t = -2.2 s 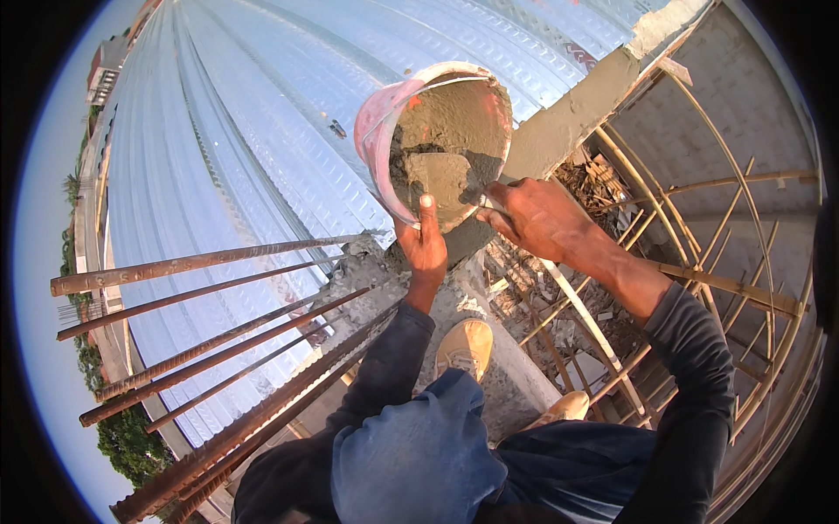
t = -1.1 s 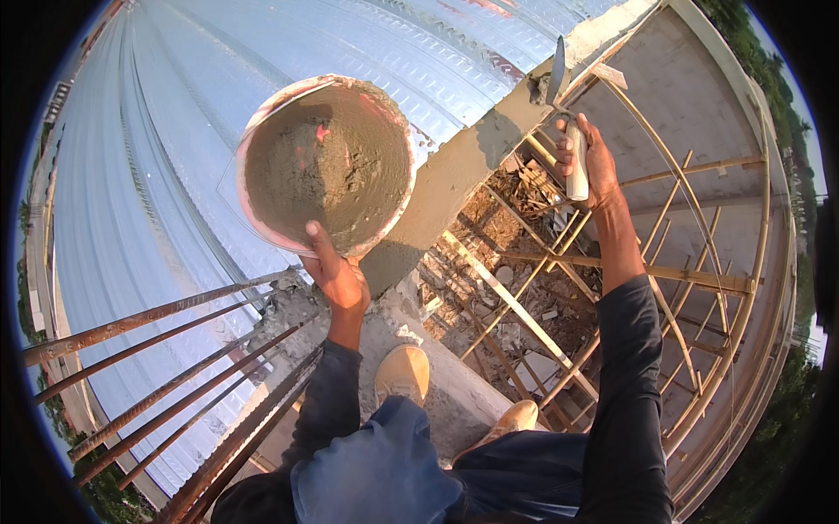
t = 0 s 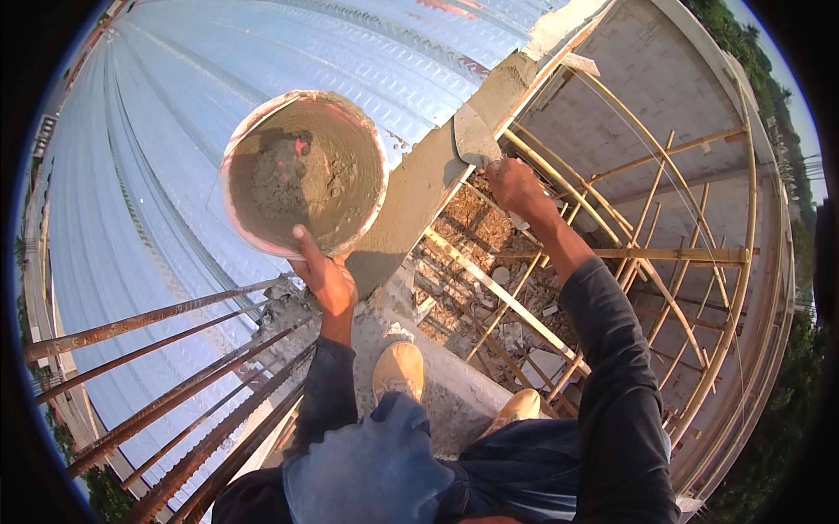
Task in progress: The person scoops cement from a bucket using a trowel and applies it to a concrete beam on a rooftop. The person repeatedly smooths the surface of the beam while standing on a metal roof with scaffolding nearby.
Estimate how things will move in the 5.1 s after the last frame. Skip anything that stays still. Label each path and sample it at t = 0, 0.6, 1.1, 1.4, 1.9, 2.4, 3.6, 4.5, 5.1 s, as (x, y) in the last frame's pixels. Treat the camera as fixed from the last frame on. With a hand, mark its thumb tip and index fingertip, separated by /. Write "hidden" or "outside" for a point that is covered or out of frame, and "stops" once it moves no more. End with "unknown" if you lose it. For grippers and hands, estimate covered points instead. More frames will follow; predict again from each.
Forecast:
pink cement bucket: (304, 174) (320, 178) (345, 185) (341, 185) (339, 186) (335, 181) (335, 192) (315, 185) (318, 174)
metal trowel with pale handle: (480, 148) (478, 203) (366, 164) (374, 211) (381, 204) (354, 213) (374, 218) (384, 228) (502, 150)
left hand: (298, 230)/(291, 216) (323, 233)/(301, 223) (332, 246)/(299, 206) (322, 247)/(292, 210) (320, 249)/(297, 213) (319, 245)/(300, 215) (322, 253)/(301, 221) (320, 249)/(298, 229) (318, 238)/(301, 228)
right hand: (486, 166)/(501, 186) (516, 249)/(533, 239) (407, 195)/(399, 175) (419, 247)/(405, 221) (420, 230)/(417, 215) (394, 232)/(394, 219) (415, 244)/(417, 233) (421, 263)/(426, 266) (469, 179)/(482, 177)

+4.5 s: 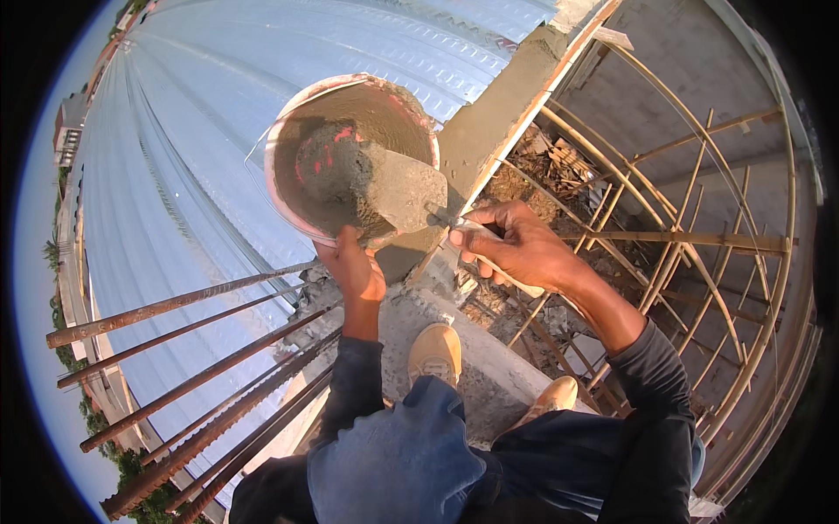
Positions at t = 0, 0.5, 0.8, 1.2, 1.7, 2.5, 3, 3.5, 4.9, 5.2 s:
pink cement bucket: (350, 160) (352, 149) (344, 155) (348, 155) (348, 155) (351, 156) (350, 155) (329, 155) (289, 131) (271, 133)
metal trowel with pale handle: (419, 200) (541, 119) (554, 100) (520, 115) (525, 133) (528, 114) (513, 138) (472, 150) (474, 113) (440, 84)
left hand: (356, 224)/(335, 204) (354, 213)/(337, 203) (349, 221)/(332, 212) (351, 219)/(334, 207) (350, 223)/(334, 213) (353, 224)/(337, 214) (350, 222)/(333, 208) (338, 218)/(324, 197) (308, 208)/(296, 178) (290, 208)/(272, 176)
right hand: (458, 236)/(465, 240) (509, 150)/(522, 148) (548, 129)/(544, 141) (527, 126)/(526, 152) (544, 154)/(560, 163) (545, 131)/(551, 148) (526, 154)/(547, 186) (480, 164)/(495, 197) (503, 147)/(508, 135) (473, 126)/(475, 103)

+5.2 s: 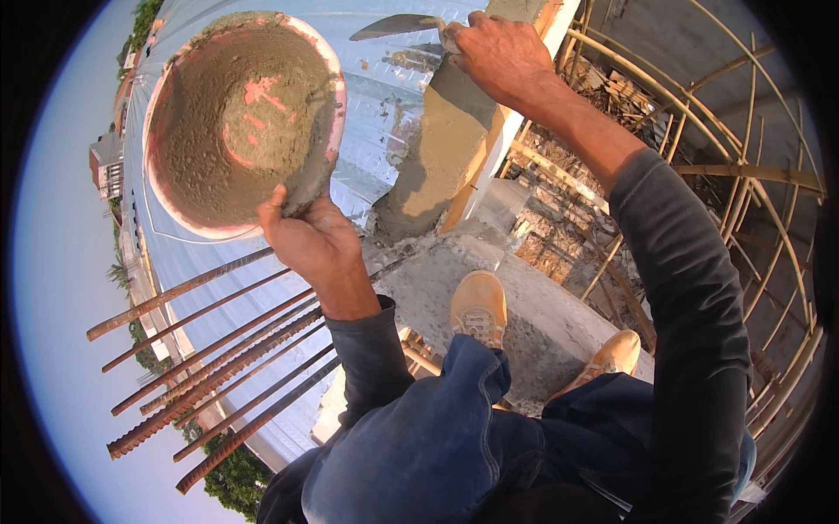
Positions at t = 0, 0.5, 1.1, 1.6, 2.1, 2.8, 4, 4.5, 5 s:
pink cement bucket: (244, 124) (239, 139) (258, 143) (284, 133) (288, 135) (287, 136) (333, 135) (341, 133) (355, 120)
metal trowel with pale handle: (413, 25) (402, 125) (493, 121) (450, 211) (541, 119) (484, 206) outside outside outside
left hand: (274, 185)/(261, 160) (270, 192)/(256, 172) (286, 199)/(271, 179) (308, 195)/(289, 176) (312, 196)/(290, 175) (309, 200)/(291, 184) (344, 216)/(324, 204) (349, 210)/(331, 200) (364, 202)/(344, 187)
right hand: (463, 57)/(459, 33) (454, 134)/(446, 122) (518, 150)/(531, 175) (474, 245)/(491, 235) (537, 176)/(554, 174) (496, 266)/(507, 248) (593, 3)/outside outside (549, 5)/(564, 14)

